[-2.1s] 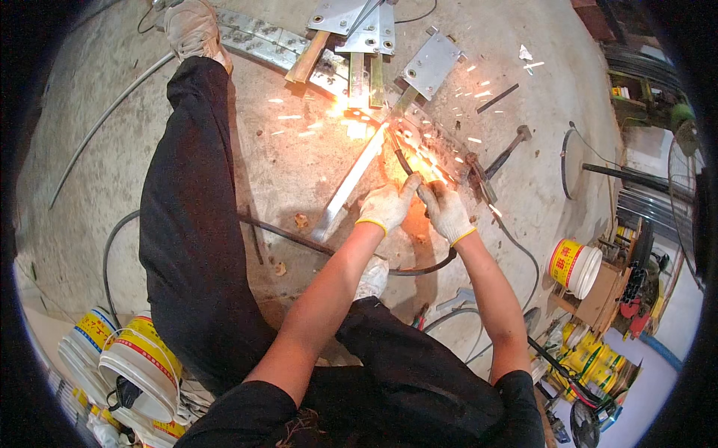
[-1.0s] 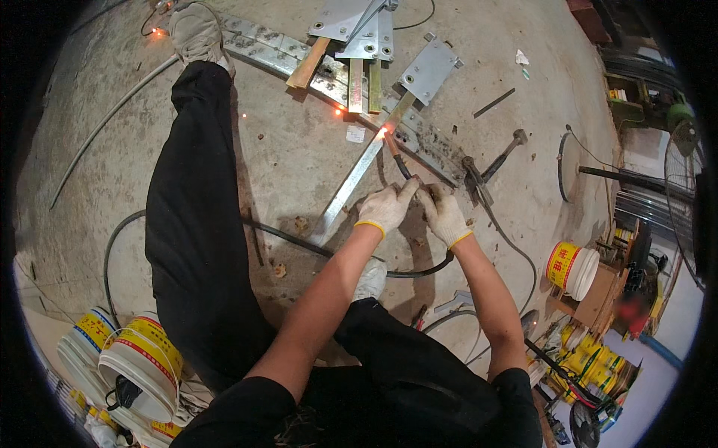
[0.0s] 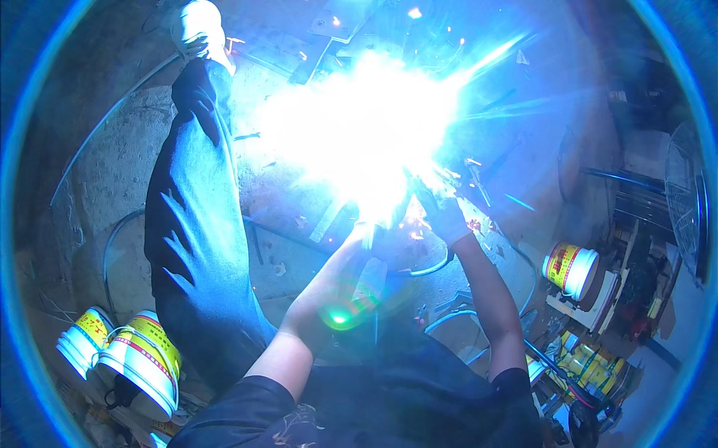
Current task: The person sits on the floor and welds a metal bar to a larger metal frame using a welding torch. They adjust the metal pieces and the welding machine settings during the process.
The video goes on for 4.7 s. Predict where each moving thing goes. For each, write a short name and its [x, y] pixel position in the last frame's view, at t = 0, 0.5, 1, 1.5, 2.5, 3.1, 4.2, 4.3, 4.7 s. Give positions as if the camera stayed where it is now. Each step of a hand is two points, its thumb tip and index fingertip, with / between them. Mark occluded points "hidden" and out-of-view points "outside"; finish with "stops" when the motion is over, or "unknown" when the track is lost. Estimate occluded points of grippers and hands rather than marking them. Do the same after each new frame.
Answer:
left hand: [411, 183]/[393, 201] [406, 200]/[409, 185] [401, 200]/[408, 182] [404, 189]/[390, 190] [410, 198]/[411, 185] [407, 191]/[393, 182] [404, 199]/[408, 183] [411, 198]/[405, 186] [412, 187]/[393, 195]

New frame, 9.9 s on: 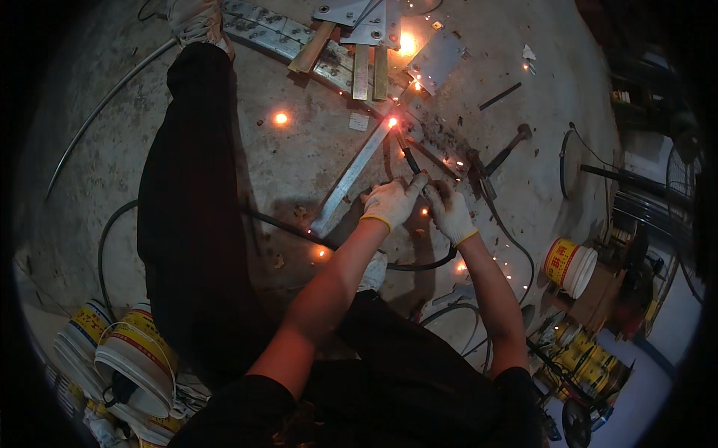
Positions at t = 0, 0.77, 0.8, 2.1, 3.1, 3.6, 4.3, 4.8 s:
welding torch with red handle: [421, 176] [420, 175] [420, 175] [446, 235] [420, 221] stops
left hand: [423, 179]/[403, 187] [417, 183]/[396, 186] [418, 183]/[396, 187] [393, 245]/[391, 220] [395, 236]/[387, 231] stops
right hand: [428, 189]/[431, 188] [424, 197]/[426, 185] [425, 198]/[426, 185] [454, 231]/[446, 223] [448, 405]/[451, 414] [443, 405]/[451, 415] [461, 423]/[463, 432] [456, 424]/[460, 430]

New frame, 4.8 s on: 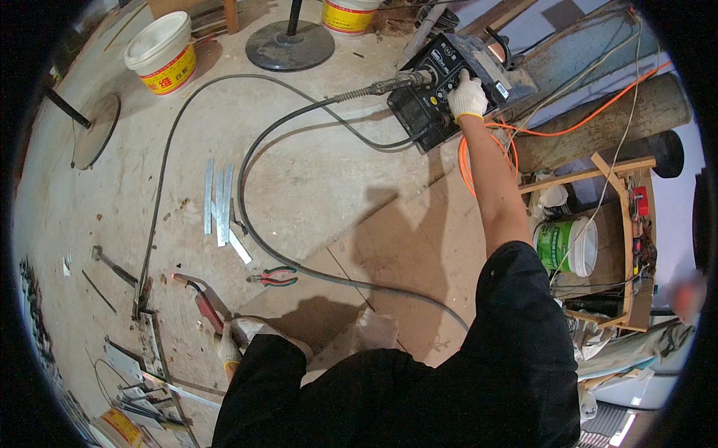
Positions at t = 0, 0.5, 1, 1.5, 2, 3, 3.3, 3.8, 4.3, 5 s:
welding torch with red handle: [205, 305] [204, 303] [196, 302] [197, 318] [193, 299] [196, 284] [201, 273] [187, 304] [180, 338] [142, 331]
metal bar joined to a rectangular lock plate: [159, 382] [159, 382] [159, 382] [159, 382] [166, 371] [163, 375] [154, 361] [163, 356] [159, 363] [159, 363]
left hand: [224, 322]/[229, 323] [223, 321]/[227, 326] [224, 327]/[219, 323] [232, 340]/[220, 336] [209, 386]/[218, 376] [206, 386]/[216, 380] [212, 391]/[217, 394] [207, 377]/[216, 380] [202, 356]/[200, 352] [213, 341]/[209, 331]
right hand: [452, 86]/[464, 72] [402, 121]/[422, 96] [230, 304]/[232, 275] [196, 322]/[198, 322] [193, 305]/[195, 307] [189, 285]/[194, 289] [193, 275]/[199, 279] [181, 293]/[190, 307] [174, 326]/[190, 349] [137, 335]/[153, 328]

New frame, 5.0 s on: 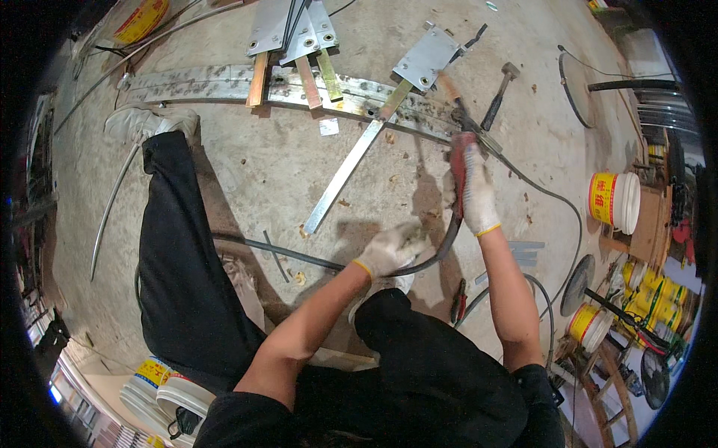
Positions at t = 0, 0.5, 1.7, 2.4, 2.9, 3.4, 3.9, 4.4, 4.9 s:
welding torch with red handle: [462, 149] [440, 184] [454, 254] [473, 266] [465, 257] [463, 238] [430, 179] stops
metal bar joined to a rectangular lock plate: [378, 121] [378, 121] [425, 137] [456, 120] [448, 122] stops
left hand: [422, 247]/[416, 224] [360, 278]/[353, 266] [421, 200]/[425, 217] [489, 178]/[492, 183] [479, 185]/[479, 188] [460, 187]/[449, 196] [408, 221]/[394, 211] [389, 229]/[395, 213] [393, 228]/[397, 212]
right hand: [471, 149]/[451, 159] [458, 182]/[423, 180] [463, 265]/[429, 259] [470, 274]/[445, 264] [469, 267]/[444, 249] [474, 245]/[441, 234] [435, 182]/[415, 176] stops

